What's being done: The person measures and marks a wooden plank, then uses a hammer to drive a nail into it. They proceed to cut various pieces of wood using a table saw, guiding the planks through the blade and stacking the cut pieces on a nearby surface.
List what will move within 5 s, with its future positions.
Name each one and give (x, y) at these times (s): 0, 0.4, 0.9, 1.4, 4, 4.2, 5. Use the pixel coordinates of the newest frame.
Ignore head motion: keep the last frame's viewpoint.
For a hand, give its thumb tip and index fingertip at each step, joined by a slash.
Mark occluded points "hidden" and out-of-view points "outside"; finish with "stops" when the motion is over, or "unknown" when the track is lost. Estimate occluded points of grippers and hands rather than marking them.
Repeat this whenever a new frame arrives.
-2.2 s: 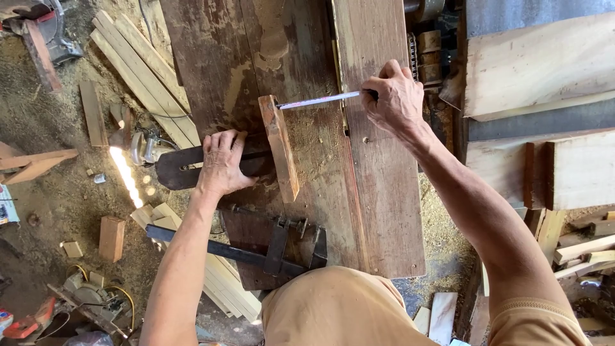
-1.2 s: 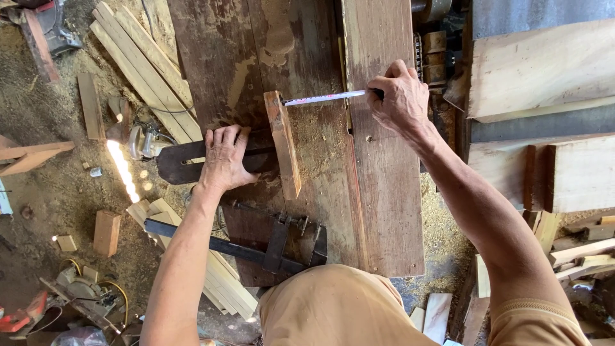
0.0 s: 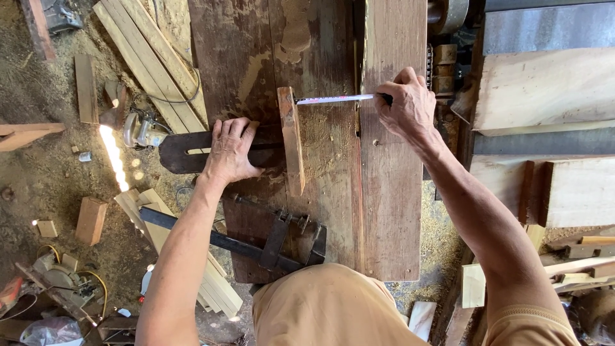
blue tape measure: (389, 99) (388, 181) (360, 203) (331, 276) stops
claw hammer with orange handle: hidden hidden hidden hidden hidden outside (161, 287)
left hand: (259, 172)/(256, 125) (262, 168)/(257, 120) (263, 168)/(256, 120) (250, 286)/(237, 254) unknown
right hand: (378, 98)/(379, 95) (382, 155)/(382, 142) (334, 207)/(347, 183) (294, 177)/(317, 152) outside (249, 284)/(250, 271) (258, 228)/(275, 195)

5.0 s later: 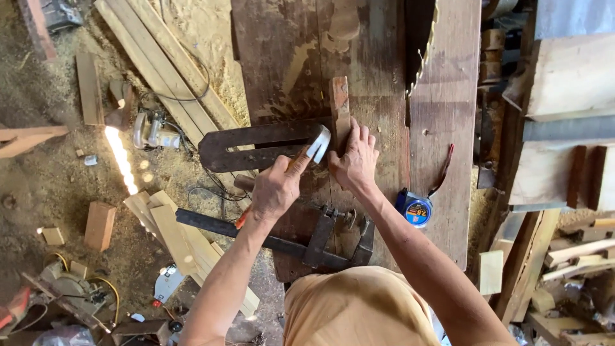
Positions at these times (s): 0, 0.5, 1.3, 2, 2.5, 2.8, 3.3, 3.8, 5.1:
claw hammer with orange handle: (293, 171) (286, 152) (281, 68) (306, 96) stops
large black bar clamp: (298, 247) (298, 247) (298, 247) (246, 254) outside (197, 233) (207, 206) (226, 225) (226, 252)
left hand: (296, 167)/(310, 150) (286, 156)/(300, 148) (272, 77)/(279, 55) (113, 264)/(151, 252) outside (179, 231)/(186, 247) (160, 254)/(187, 238) (188, 259)/(210, 252) (164, 293)/(172, 298)
right hand: (334, 158)/(353, 119) (338, 152)/(356, 114) (338, 151)/(361, 113) (314, 219)/(314, 205) (181, 271)/(212, 268) (199, 223)/(215, 222) (263, 193)/(243, 171) (284, 207)/(276, 179) (232, 245)/(229, 250)

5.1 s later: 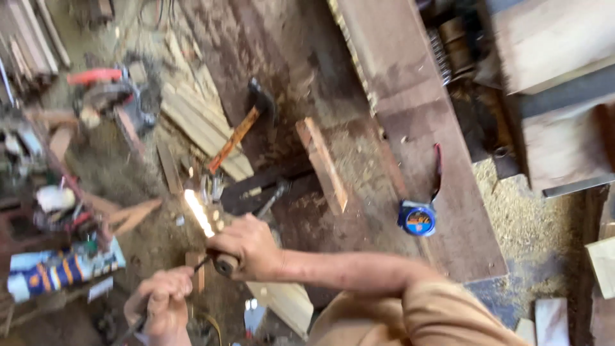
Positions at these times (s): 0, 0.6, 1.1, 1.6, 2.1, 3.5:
large black bar clamp: (211, 255) (219, 264) (207, 251) (199, 245) (213, 242) (194, 237)
left hand: (162, 287)/(174, 292) (183, 287)/(186, 296) (161, 275)/(144, 272) (251, 204)/(245, 210) (259, 217)/(259, 216) (223, 207)/(216, 206)
right hand: (210, 248)/(210, 252) (244, 262)/(226, 250) (215, 235)/(209, 236) (239, 204)/(241, 201) (252, 212)/(244, 204) (242, 215)/(223, 211)

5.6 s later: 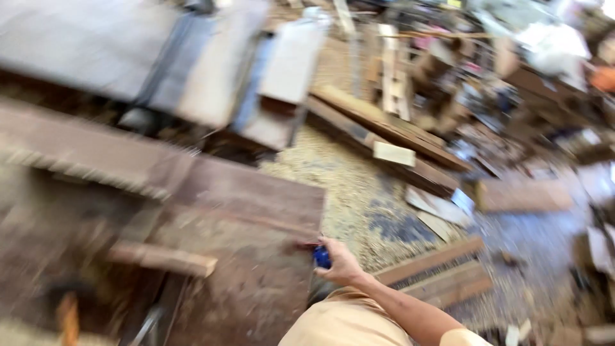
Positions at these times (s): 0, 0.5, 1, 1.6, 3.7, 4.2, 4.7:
blue tape measure: (323, 257) (422, 262) (401, 204) (475, 187) (491, 82) hidden hidden
claw hammer with orange handle: hidden hidden (277, 257) (478, 177) hidden hidden hidden
right hand: (319, 268)/(317, 242) (405, 252)/(415, 250) (397, 198)/(386, 190) (486, 187)/(466, 188) (503, 82)/(503, 83) unknown

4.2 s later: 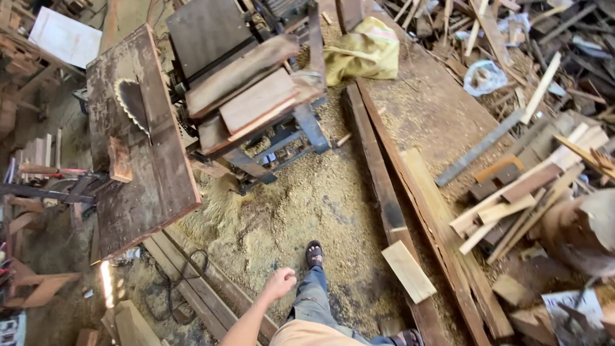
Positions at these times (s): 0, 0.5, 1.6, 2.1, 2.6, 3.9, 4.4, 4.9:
wide wooden plank with rough edge: (240, 75) (240, 75) (240, 75) (240, 75) (240, 75) (258, 131) (284, 111) (242, 161)
left hand: (292, 279)/(296, 279) (298, 160)/(300, 156) (301, 120)/(291, 112) (300, 139)/(287, 143) unknown

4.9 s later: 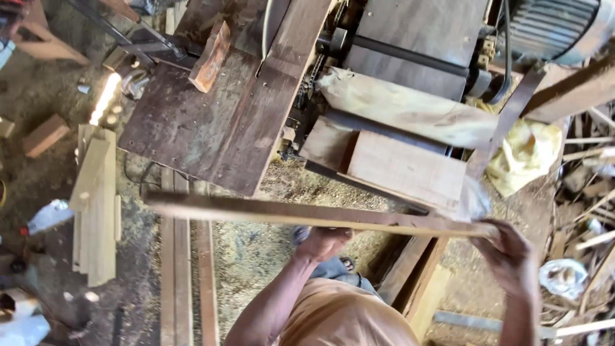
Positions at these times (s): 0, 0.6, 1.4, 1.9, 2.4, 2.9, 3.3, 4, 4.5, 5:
wide wooden plank with rough edge: (327, 216) (249, 134) (256, 214) (254, 209) (282, 222) (301, 191) (289, 171) (293, 136) (286, 129) (283, 125)
left hand: (353, 236)/(342, 234) (266, 201)/(254, 197) (243, 220)/(239, 195) (243, 216)/(238, 192) (299, 239)/(264, 192) (246, 296)/(232, 235) (265, 246)/(246, 231) (274, 212)/(258, 200) (299, 249)/(271, 197) (297, 243)/(278, 195)
right hand: (470, 241)/(478, 221) (284, 210)/(285, 195) (314, 176)/(292, 184) (316, 190)/(309, 187) (313, 191)/(308, 184) (362, 175)/(358, 171) (319, 174)/(324, 168) (313, 188)/(318, 164) (315, 186)/(318, 162) (315, 179)/(318, 155)

